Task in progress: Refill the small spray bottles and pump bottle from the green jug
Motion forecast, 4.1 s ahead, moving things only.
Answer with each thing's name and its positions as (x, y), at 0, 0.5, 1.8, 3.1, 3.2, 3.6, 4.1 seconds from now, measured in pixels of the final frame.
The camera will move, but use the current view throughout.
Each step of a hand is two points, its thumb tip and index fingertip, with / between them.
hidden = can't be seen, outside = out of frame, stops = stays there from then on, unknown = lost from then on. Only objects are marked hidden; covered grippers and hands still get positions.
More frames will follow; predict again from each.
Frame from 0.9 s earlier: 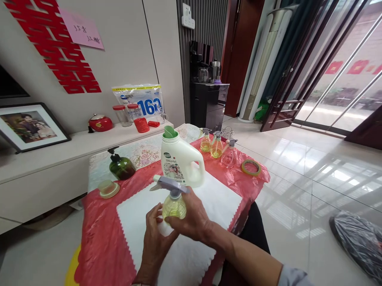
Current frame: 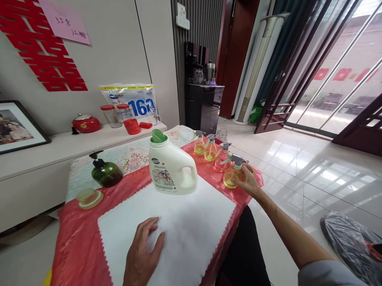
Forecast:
left hand: (161, 232)/(158, 219) (161, 232)/(158, 221) (160, 230)/(159, 221) (163, 237)/(168, 226) (163, 237)/(168, 226) (166, 239)/(168, 227) (166, 240)/(168, 228)
right hand: (232, 172)/(233, 167) (240, 173)/(239, 166) (247, 165)/(253, 166) (234, 169)/(239, 163) (232, 169)/(237, 165) (236, 169)/(240, 167) unknown

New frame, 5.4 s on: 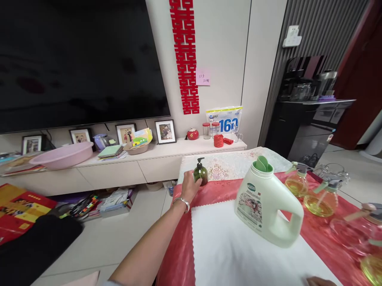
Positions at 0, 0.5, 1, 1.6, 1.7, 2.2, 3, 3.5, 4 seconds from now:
dark green pump bottle: (201, 175) (206, 175) (219, 219) (229, 259) (229, 256) (222, 252) (225, 259) (227, 258) (227, 256)
black pump head with tube: (200, 162) (203, 161) (211, 194) (231, 243) (230, 243) (229, 242) (228, 244) (257, 225) (259, 248)
left hand: (199, 179)/(195, 171) (204, 165)/(201, 165) (210, 202)/(207, 195) (234, 256)/(227, 235) (235, 262)/(226, 235) (227, 258)/(220, 231) (234, 265)/(220, 234) (241, 277)/(219, 233) (242, 277)/(219, 233)

